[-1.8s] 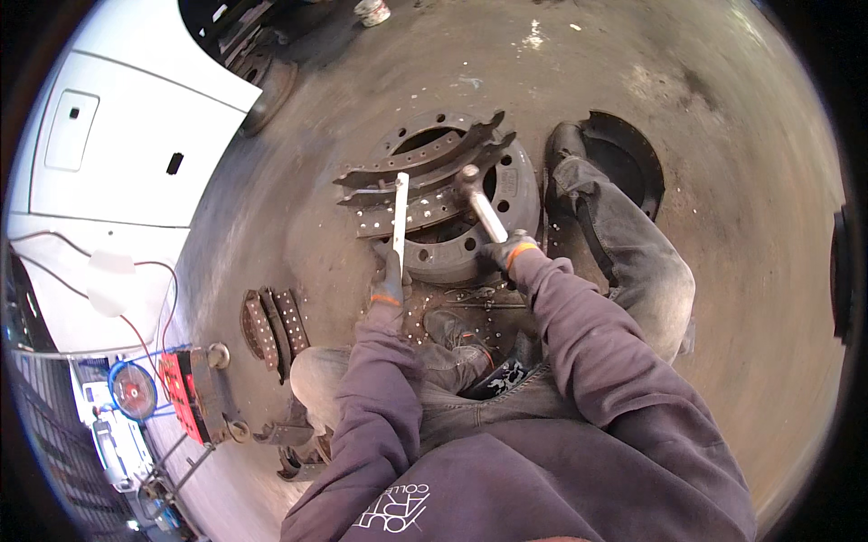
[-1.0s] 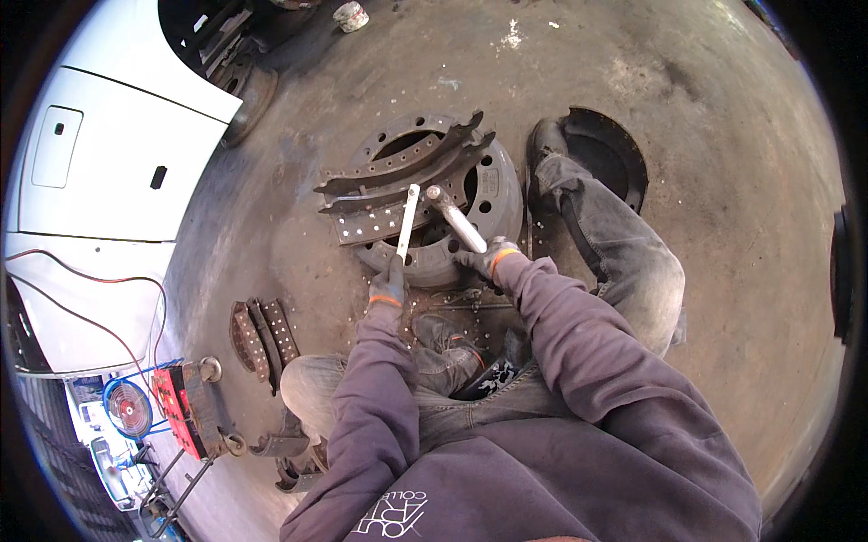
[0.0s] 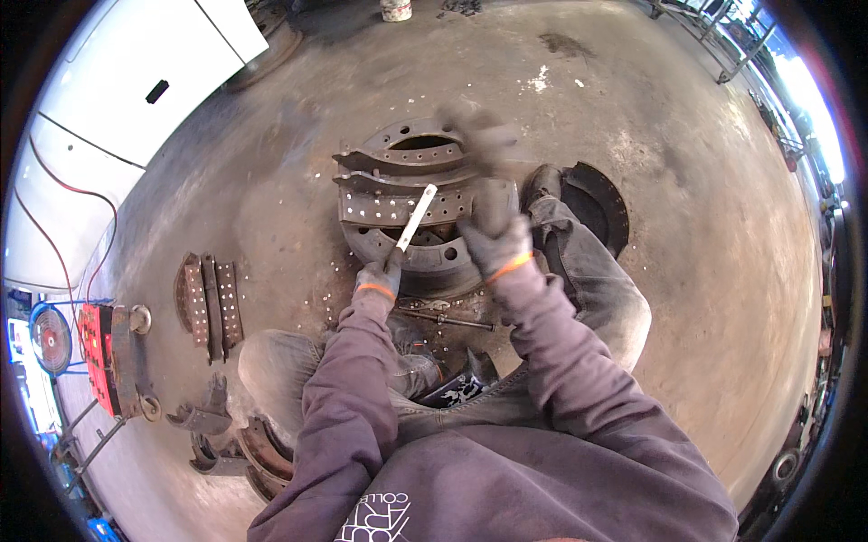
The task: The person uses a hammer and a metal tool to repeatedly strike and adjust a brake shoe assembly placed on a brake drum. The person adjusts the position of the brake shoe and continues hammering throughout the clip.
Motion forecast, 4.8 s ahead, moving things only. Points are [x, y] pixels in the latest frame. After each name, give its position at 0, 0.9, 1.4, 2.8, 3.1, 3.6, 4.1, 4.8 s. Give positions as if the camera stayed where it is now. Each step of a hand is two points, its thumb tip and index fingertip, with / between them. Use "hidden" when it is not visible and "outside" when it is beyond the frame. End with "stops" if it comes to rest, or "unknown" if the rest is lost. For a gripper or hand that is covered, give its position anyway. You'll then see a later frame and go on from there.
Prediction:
ball-peen hammer: [491, 183] [467, 216] [456, 249] [458, 250] [453, 250] [498, 164] [486, 174] [456, 200]
metal punch tool with long flat handle: [414, 222] [396, 221] [343, 211] [401, 218] [405, 218] [421, 219] stops
left hand: [400, 251]/[391, 260] [388, 241]/[397, 262] [348, 249]/[367, 300] [390, 245]/[396, 270] [395, 250]/[391, 259] [410, 250]/[401, 258] stops
right hand: [467, 222]/[478, 217] [462, 260]/[474, 266] [457, 283]/[472, 278] [442, 284]/[456, 290] [439, 284]/[455, 290] [462, 212]/[473, 209] [459, 226]/[471, 221] [462, 236]/[477, 229]

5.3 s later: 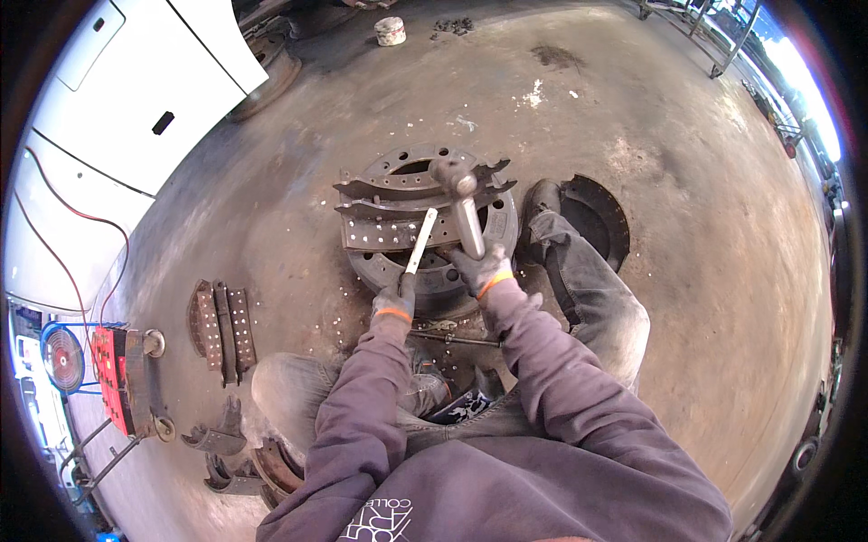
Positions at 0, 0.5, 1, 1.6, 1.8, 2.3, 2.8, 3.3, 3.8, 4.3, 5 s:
ball-peen hammer: [465, 214] [463, 214] [471, 264] [457, 266] [457, 266] [473, 241] [458, 256] [458, 232] [491, 218] [472, 240] [548, 175]
metal punch tool with long flat handle: [420, 244] [416, 239] [378, 233] [389, 257] [395, 258] [399, 256] [400, 262] [403, 257] [388, 250] [391, 251] [400, 250]
left hand: [407, 277]/[400, 284] [398, 276]/[395, 285] [373, 272]/[373, 295] [371, 295]/[356, 308] [378, 289]/[361, 300] [382, 286]/[367, 302] [389, 283]/[378, 300] [389, 291]/[376, 305] [376, 287]/[374, 312] [378, 282]/[372, 299] [386, 283]/[380, 294]
right hand: [450, 255]/[462, 256] [453, 268]/[465, 265] [459, 302]/[471, 308] [449, 300]/[469, 302] [452, 302]/[467, 301] [461, 295]/[468, 279] [457, 277]/[472, 273] [451, 265]/[463, 260] [468, 265]/[473, 272] [459, 282]/[467, 285] [483, 235]/[493, 233]

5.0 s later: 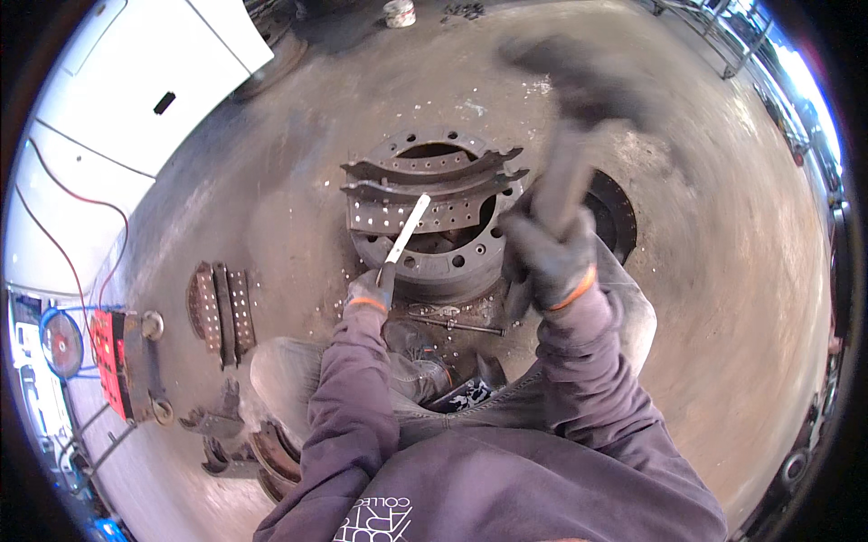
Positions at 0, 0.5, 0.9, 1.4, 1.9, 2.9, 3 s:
ball-peen hammer: [567, 163] [455, 218] [497, 233] [458, 246] [460, 247] [490, 344] [487, 343]
metal punch tool with long flat handle: [406, 232] [402, 240] [402, 232] [378, 231] [294, 176] [304, 150] [301, 150]
left hand: [390, 265]/[384, 276] [386, 270]/[378, 283] [379, 267]/[378, 284] [347, 258]/[346, 272] [327, 203]/[327, 216] [330, 179]/[331, 179] [332, 179]/[333, 179]
right hand: [498, 221]/[508, 219] [452, 270]/[462, 268] [477, 274]/[485, 282] [457, 283]/[470, 274] [461, 285]/[474, 277] [523, 343]/[523, 331] [525, 343]/[526, 329]

